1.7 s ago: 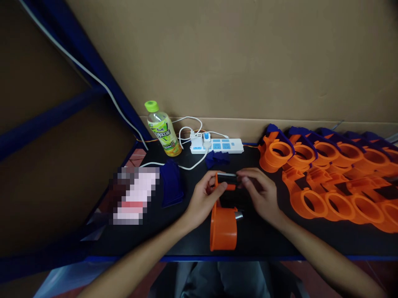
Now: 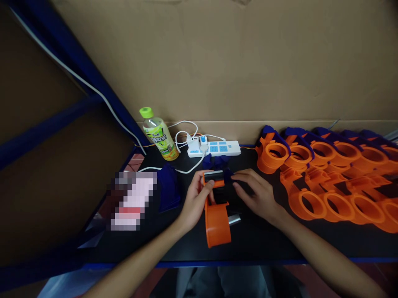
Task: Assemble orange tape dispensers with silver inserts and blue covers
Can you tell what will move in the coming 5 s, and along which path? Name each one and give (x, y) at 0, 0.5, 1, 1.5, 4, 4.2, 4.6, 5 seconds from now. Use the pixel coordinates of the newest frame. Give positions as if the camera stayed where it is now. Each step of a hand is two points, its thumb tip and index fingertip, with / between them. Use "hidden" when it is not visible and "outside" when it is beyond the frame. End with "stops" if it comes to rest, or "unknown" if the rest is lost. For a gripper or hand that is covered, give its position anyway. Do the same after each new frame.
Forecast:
orange tape dispenser body: (216, 215) (218, 216) (221, 222) (220, 223) (221, 182) (210, 201) (219, 201) (220, 209)
large blue dispenser cover: (169, 186) (169, 186) (169, 186) (169, 186) (146, 176) (140, 175) (211, 173) (216, 178)
left hand: (214, 180)/(213, 176) (214, 181)/(214, 178) (221, 185)/(217, 179) (220, 187)/(216, 179) (195, 174)/(198, 174) (193, 171)/(199, 168) (192, 171)/(204, 166) (204, 178)/(208, 177)
right hand: (236, 186)/(231, 180) (234, 188)/(228, 177) (233, 190)/(228, 179) (233, 191)/(226, 185) (165, 171)/(158, 161) (160, 165)/(161, 165) (222, 174)/(221, 173) (222, 195)/(222, 177)

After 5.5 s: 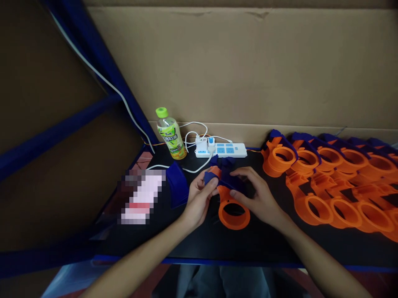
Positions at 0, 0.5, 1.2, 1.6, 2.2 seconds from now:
large blue dispenser cover: (228, 179) (229, 181) (236, 192) (239, 196) (236, 191)
left hand: (216, 179)/(217, 172) (221, 185)/(211, 165) (231, 201)/(224, 171) (233, 207)/(227, 171) (229, 191)/(220, 169)
right hand: (232, 192)/(231, 176) (232, 193)/(232, 177) (238, 185)/(234, 183) (239, 186)/(236, 186) (239, 180)/(236, 180)

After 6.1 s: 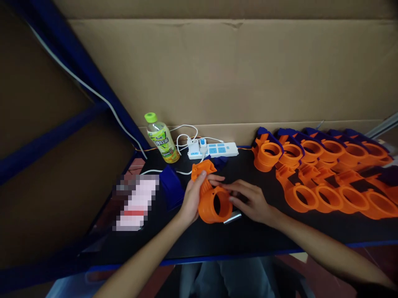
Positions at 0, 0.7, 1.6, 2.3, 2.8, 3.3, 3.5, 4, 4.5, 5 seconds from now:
orange tape dispenser body: (211, 197) (209, 199) (211, 203) (212, 215) (213, 219) (213, 225) (214, 226) (217, 233) (210, 209) (203, 205)
silver blade insert: hidden (230, 214) (237, 195) (244, 193) (241, 190) (238, 194) (238, 194) (234, 194) (218, 170) (210, 165)
left hand: (207, 171)/(220, 178) (201, 169)/(216, 177) (209, 172)/(221, 179) (226, 189)/(230, 180) (230, 194)/(232, 193) (234, 204)/(233, 200) (237, 205)/(232, 205) (241, 211)/(237, 210) (218, 179)/(219, 180) (206, 170)/(210, 176)
right hand: (231, 199)/(226, 191) (232, 222)/(234, 223) (241, 197)/(243, 198) (245, 190)/(247, 194) (244, 191)/(246, 196) (240, 195)/(244, 199) (239, 195)/(243, 199) (235, 197)/(240, 199) (235, 203)/(234, 202) (237, 198)/(234, 191)

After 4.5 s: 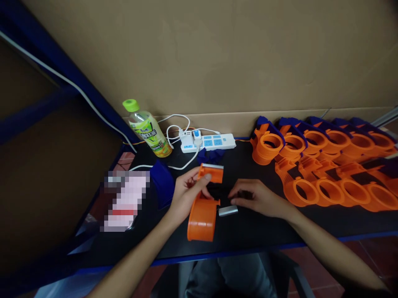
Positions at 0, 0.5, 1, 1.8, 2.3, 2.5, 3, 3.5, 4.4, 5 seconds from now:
orange tape dispenser body: (203, 209) (195, 205) (195, 205) (195, 204) (205, 212) (209, 217) (211, 221) (193, 208) (200, 207) (216, 205)
small blue end cap: hidden hidden hidden hidden (218, 153) (218, 153) (218, 153) (218, 153) (227, 153) (220, 167)
silver blade insert: (213, 166) (203, 160) (201, 160) (198, 158) (213, 167) (221, 174) (222, 175) (203, 161) stops
black plastic insert: hidden hidden hidden (220, 197) (233, 180) (229, 182) (226, 181) (204, 165) stops
left hand: (212, 176)/(214, 176) (198, 167)/(203, 172) (198, 165)/(202, 170) (194, 166)/(198, 172) (212, 175)/(212, 176) (223, 185)/(221, 179) (223, 185)/(222, 182) (196, 166)/(206, 179) (201, 168)/(204, 181) (210, 172)/(209, 169)
right hand: (232, 200)/(231, 199) (234, 194)/(231, 186) (234, 190)/(231, 183) (222, 206)/(218, 198) (240, 185)/(240, 178) (238, 189)/(237, 181) (242, 186)/(240, 179) (231, 162)/(223, 159) (234, 161)/(227, 157) (230, 187)/(219, 174)

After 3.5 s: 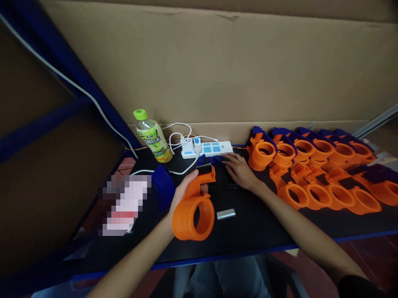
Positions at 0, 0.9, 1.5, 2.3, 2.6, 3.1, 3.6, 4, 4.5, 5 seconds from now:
orange tape dispenser body: (194, 209) (200, 209) (215, 207) (212, 212) (213, 213) (214, 214) (203, 216) (207, 204) (182, 209) (186, 212)
large blue dispenser cover: (163, 187) (163, 187) (163, 187) (163, 187) (163, 187) (163, 187) (163, 187) (163, 187) (178, 181) (194, 175)
small blue end cap: (220, 159) (226, 158) (220, 170) (216, 174) (215, 174) (213, 174) (209, 176) (195, 169) hidden hidden
black plastic insert: (205, 170) (205, 170) (205, 171) (202, 176) (201, 176) (203, 178) (202, 176) hidden hidden hidden
left hand: (197, 170)/(206, 182) (202, 172)/(205, 185) (210, 176)/(209, 174) (211, 180)/(208, 178) (211, 180)/(207, 176) (211, 183)/(207, 178) (210, 181)/(207, 176) (196, 171)/(208, 173) (163, 165)/(198, 160) (172, 168)/(200, 163)
right hand: (229, 167)/(222, 165) (232, 166)/(225, 162) (228, 189)/(219, 177) (227, 195)/(212, 184) (227, 197)/(212, 184) (228, 197)/(217, 179) (228, 198)/(215, 182) (220, 167)/(208, 159) unknown

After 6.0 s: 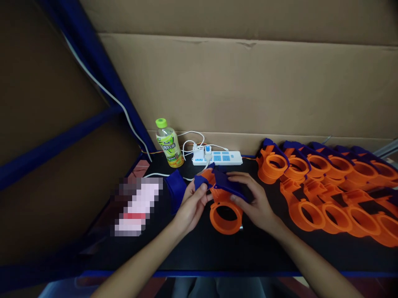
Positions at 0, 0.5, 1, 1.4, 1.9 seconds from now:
large blue dispenser cover: (222, 181) (222, 183) (222, 183) (227, 193) (230, 201)
left hand: (207, 183)/(209, 170) (209, 185)/(205, 169) (209, 185)/(206, 169) (220, 200)/(212, 174) (223, 211)/(215, 177)

